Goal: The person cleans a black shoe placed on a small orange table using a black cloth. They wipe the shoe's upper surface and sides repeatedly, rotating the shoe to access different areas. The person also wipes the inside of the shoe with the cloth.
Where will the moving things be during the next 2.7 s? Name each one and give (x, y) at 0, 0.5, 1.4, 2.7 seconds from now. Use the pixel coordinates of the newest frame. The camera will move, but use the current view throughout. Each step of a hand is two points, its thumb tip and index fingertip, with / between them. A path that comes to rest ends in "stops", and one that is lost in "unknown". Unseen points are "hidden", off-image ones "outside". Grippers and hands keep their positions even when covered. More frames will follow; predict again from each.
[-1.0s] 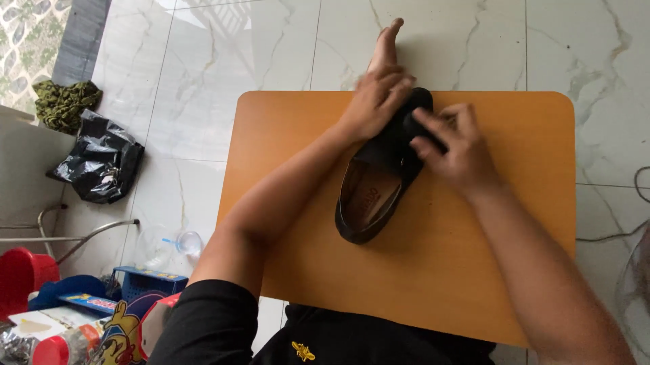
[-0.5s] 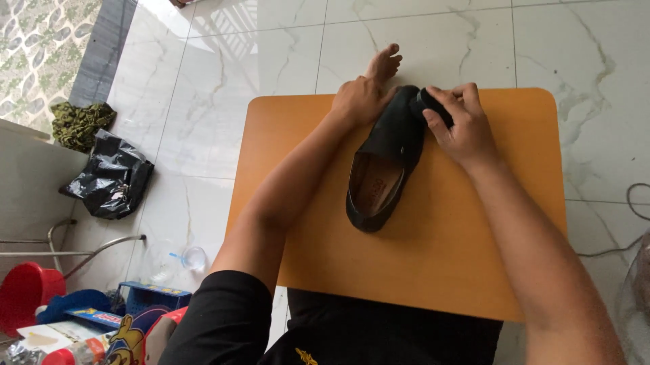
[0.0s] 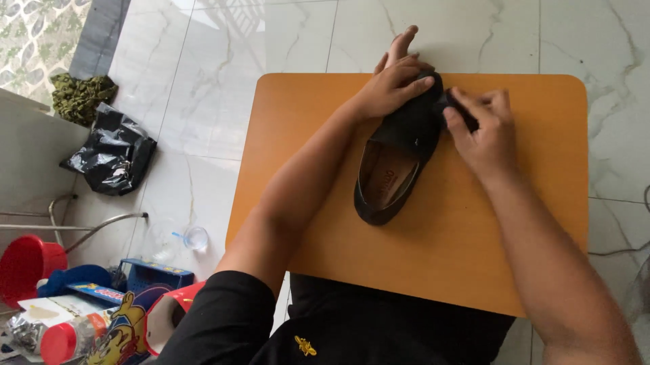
black slip-on shoe: (399, 149) (394, 154) (391, 155) (381, 151)
black oval shoe brush: (456, 112) (416, 159) (434, 128) (405, 165)
left hand: (427, 84)/(429, 75) (428, 93)/(430, 84) (430, 93)/(430, 89) (440, 112)/(429, 94)
right hand: (439, 125)/(441, 104) (412, 164)/(410, 139) (423, 145)/(421, 123) (404, 175)/(397, 148)

